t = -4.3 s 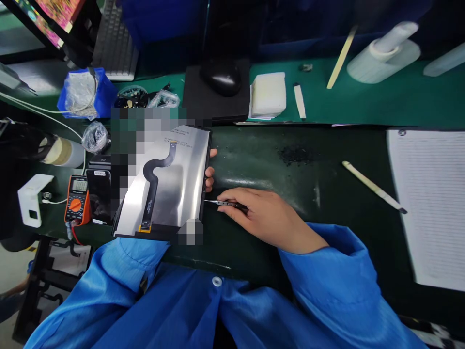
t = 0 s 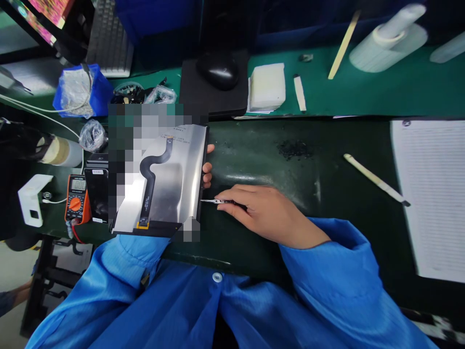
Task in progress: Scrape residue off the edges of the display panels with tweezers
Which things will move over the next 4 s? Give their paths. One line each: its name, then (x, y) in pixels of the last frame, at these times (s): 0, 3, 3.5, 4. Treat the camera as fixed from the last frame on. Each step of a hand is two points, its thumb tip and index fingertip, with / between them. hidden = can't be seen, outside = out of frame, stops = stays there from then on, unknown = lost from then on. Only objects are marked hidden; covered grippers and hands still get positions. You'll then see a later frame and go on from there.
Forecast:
black metal tweezers: (224, 203) (214, 202) (217, 204) (226, 206)

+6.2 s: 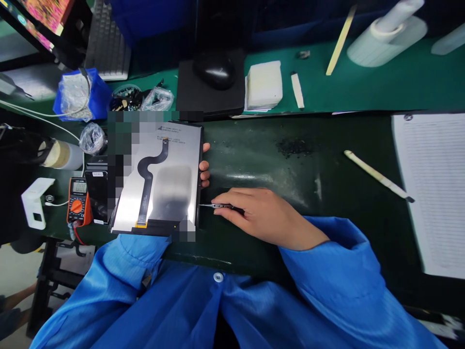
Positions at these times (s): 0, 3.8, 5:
black metal tweezers: (224, 207) hidden (266, 190)
right hand: (218, 208)/(211, 205) (286, 151)/(278, 143) (208, 206)/(205, 215)

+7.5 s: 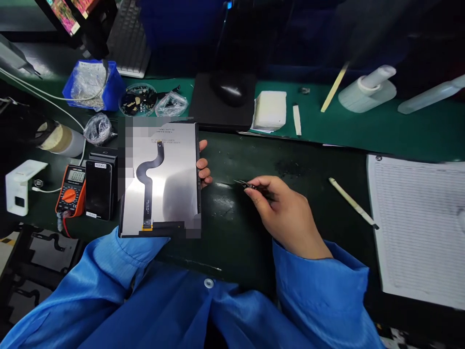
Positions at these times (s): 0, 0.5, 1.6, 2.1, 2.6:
black metal tweezers: (257, 189) (214, 210) (212, 213) stops
right hand: (246, 191)/(243, 188) (221, 213)/(212, 206) (221, 214)/(210, 211) (219, 214)/(211, 211) (221, 213)/(211, 215)

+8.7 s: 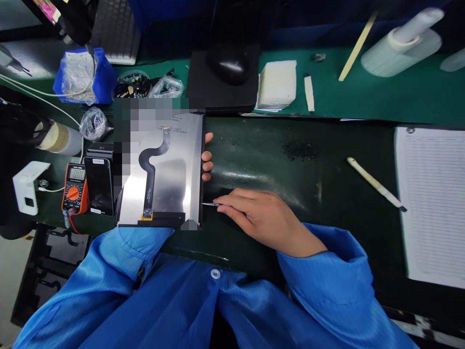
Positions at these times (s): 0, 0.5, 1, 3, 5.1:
black metal tweezers: (217, 205) (227, 207) (223, 207) (229, 205) (233, 202)

